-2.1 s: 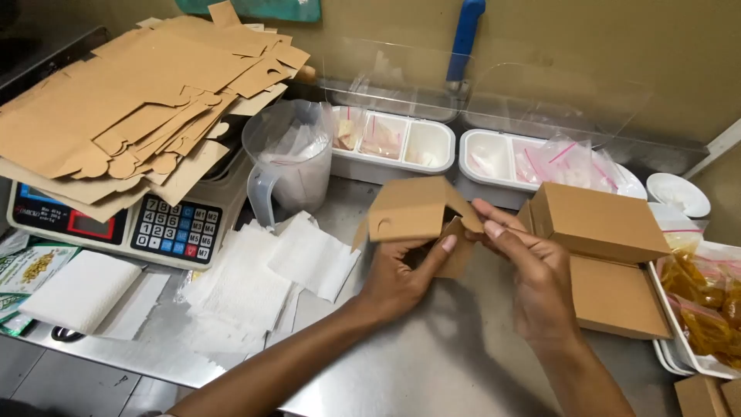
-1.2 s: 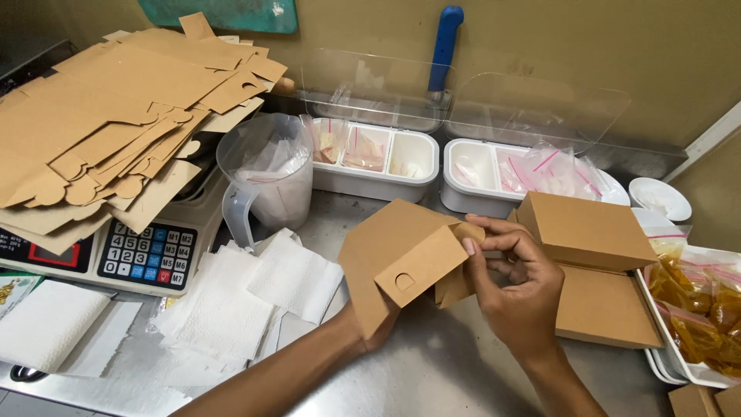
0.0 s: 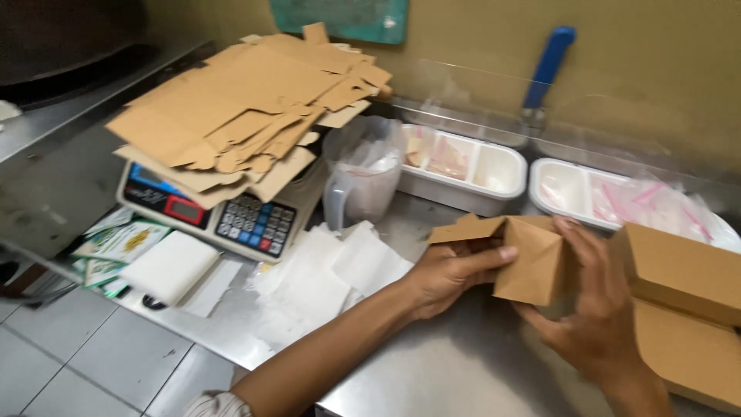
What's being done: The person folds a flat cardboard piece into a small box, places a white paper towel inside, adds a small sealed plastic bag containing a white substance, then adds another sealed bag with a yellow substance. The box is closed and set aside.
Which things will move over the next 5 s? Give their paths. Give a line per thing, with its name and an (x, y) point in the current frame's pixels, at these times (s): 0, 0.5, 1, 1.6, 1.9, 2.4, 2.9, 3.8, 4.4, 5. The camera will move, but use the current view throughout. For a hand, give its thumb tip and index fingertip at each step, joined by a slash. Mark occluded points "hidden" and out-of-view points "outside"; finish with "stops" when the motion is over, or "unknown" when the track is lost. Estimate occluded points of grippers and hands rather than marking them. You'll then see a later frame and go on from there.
brown cardboard clamshell box: (515, 253) (513, 254) (538, 241) (554, 240) (519, 252) (512, 255) (517, 254) (550, 257) (531, 299) (506, 254)
left hand: (510, 253)/(513, 233) (510, 255)/(518, 243) (504, 273)/(526, 258) (540, 274)/(545, 274) (509, 242)/(527, 229) (519, 260)/(534, 245) (529, 270)/(540, 257) (523, 335)/(554, 344) (470, 383)/(473, 383) (440, 246)/(488, 234)
right hand: (518, 300)/(564, 226) (520, 288)/(560, 226) (551, 276)/(601, 222) (618, 259)/(639, 222) (551, 294)/(550, 269) (558, 282)/(568, 284) (549, 275)/(560, 271) (660, 258)/(661, 229) (648, 247)/(609, 233) (577, 277)/(572, 250)

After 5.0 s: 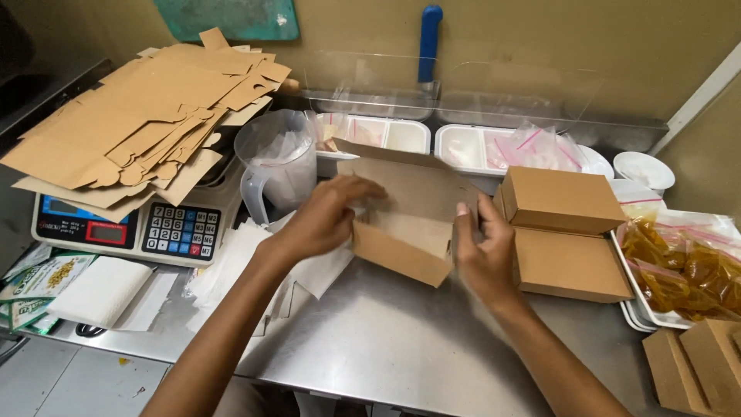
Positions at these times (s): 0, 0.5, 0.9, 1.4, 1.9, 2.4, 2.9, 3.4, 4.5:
brown cardboard clamshell box: (405, 211) (402, 226) (399, 207) (382, 205) (373, 207) (371, 210) (363, 210) (370, 203) (377, 194)
left hand: (348, 215)/(385, 196) (422, 212)/(414, 217) (415, 218)/(418, 204) (414, 229)/(406, 221) (413, 231)/(406, 220) (412, 230)/(406, 221) (410, 230)/(406, 225) (405, 226)/(400, 217) (404, 223)/(405, 217)
right hand: (467, 217)/(460, 196) (447, 222)/(434, 194) (455, 210)/(462, 200) (430, 220)/(432, 213) (425, 225)/(427, 220) (423, 226)/(427, 220) (419, 230)/(420, 222) (412, 237)/(413, 218) (411, 243)/(432, 210)

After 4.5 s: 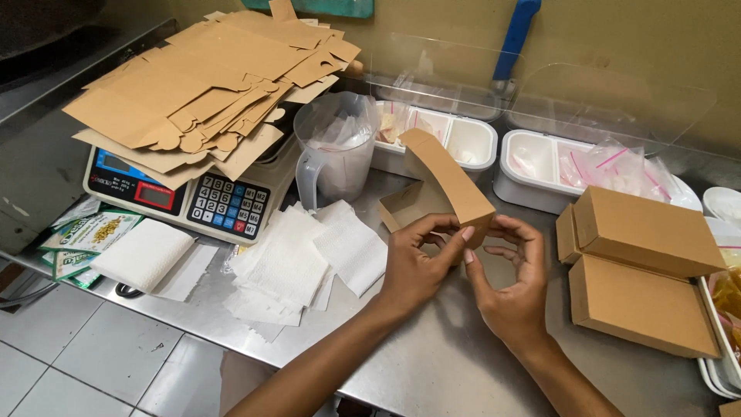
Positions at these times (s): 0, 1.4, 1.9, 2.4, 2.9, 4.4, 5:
brown cardboard clamshell box: (440, 195) (474, 228) (490, 233) (498, 232) (533, 227) (528, 238) (500, 236)
left hand: (468, 231)/(468, 225) (421, 209)/(424, 187) (443, 238)/(450, 217) (445, 226)/(461, 207) (461, 229)/(471, 220) (472, 237)/(470, 219) (446, 219)/(444, 197)
right hand: (470, 254)/(500, 221) (530, 230)/(561, 196) (497, 244)/(494, 241) (495, 239)/(494, 241) (498, 235)/(502, 232) (488, 242)/(485, 235) (457, 269)/(454, 240)

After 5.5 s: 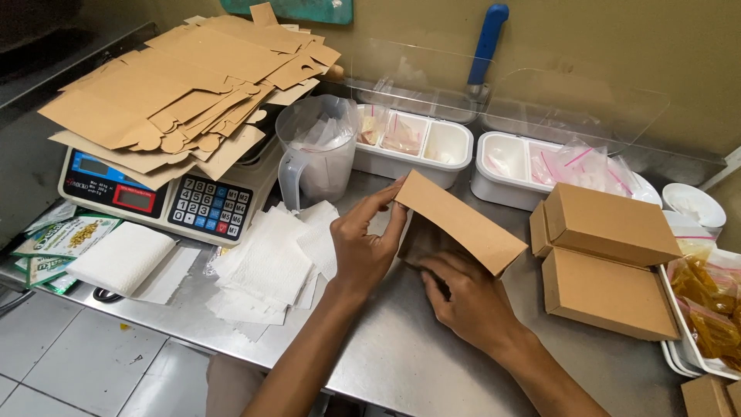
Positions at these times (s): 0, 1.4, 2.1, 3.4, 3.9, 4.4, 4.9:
brown cardboard clamshell box: (454, 229) (454, 241) (434, 237) (429, 257) (429, 257) (439, 299) (394, 326)
white paper towel: hidden hidden (325, 244) (406, 333) (482, 305) (558, 284) (461, 329)
left hand: (397, 201)/(402, 185) (441, 189)/(424, 195) (356, 291)/(337, 277) (408, 280)/(405, 316) (427, 298)/(432, 273) (403, 361)/(411, 332) outside/(484, 398)
right hand: (426, 274)/(414, 260) (431, 304)/(410, 290) (412, 304)/(401, 296) (432, 317)/(431, 296) (522, 288)/(518, 271) (590, 273)/(598, 264) (487, 295)/(485, 301)

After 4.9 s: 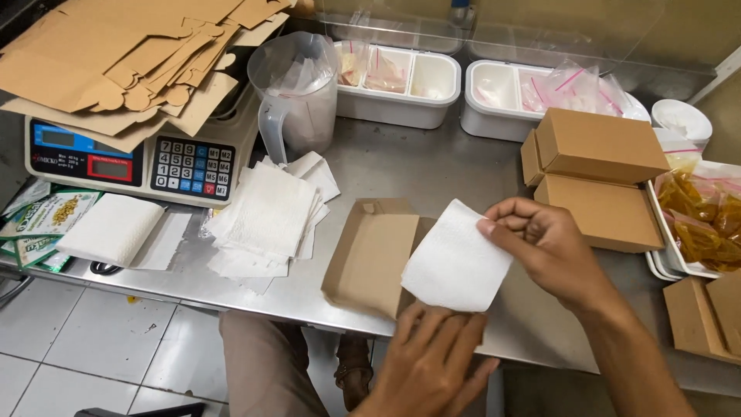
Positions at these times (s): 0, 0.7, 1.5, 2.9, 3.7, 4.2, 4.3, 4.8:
brown cardboard clamshell box: (394, 264) (416, 268) (415, 268) (419, 265) (415, 285) (399, 306) (398, 305) (413, 307)
white paper towel: (459, 258) (504, 288) (457, 280) (454, 269) (448, 268) (434, 252) (435, 251) (446, 287)
left hand: (500, 357)/(483, 318) (438, 330)/(450, 329) (440, 335)/(446, 337) (450, 334)/(452, 338) (425, 218)/(440, 232) (400, 231)/(423, 256) (402, 231)/(423, 252) (415, 249)/(419, 252)
right hand: (482, 226)/(480, 231) (515, 274)/(510, 267) (455, 244)/(456, 239) (453, 240)/(454, 213) (481, 238)/(462, 208) (424, 285)/(413, 267) (423, 287)/(413, 267) (474, 270)/(448, 256)

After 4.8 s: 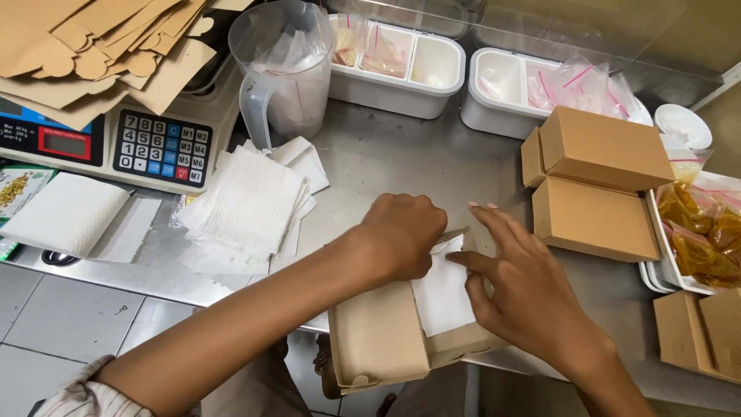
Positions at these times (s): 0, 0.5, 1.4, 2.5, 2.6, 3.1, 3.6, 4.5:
brown cardboard clamshell box: (408, 310) (411, 310) (414, 306) (411, 287) (405, 270) (426, 189) (430, 186) (447, 183)
white paper towel: (442, 290) (443, 289) (447, 289) (447, 286) (435, 282) (430, 223) stops
white paper towel: (249, 202) (249, 202) (249, 202) (249, 202) (249, 202) (249, 202) (249, 202) (229, 205)
left hand: (412, 249)/(416, 252) (405, 244)/(419, 243) (410, 245)/(424, 247) (351, 211)/(379, 209) (380, 174)/(392, 188) (399, 268)/(400, 215) (227, 206)/(203, 186) (226, 235)/(219, 232)
right hand: (476, 276)/(448, 259) (473, 275)/(457, 253) (473, 289)/(458, 250) (465, 262)/(452, 234) (478, 253)/(465, 232) (482, 230)/(478, 202) (468, 233)/(479, 197) (485, 225)/(493, 192)

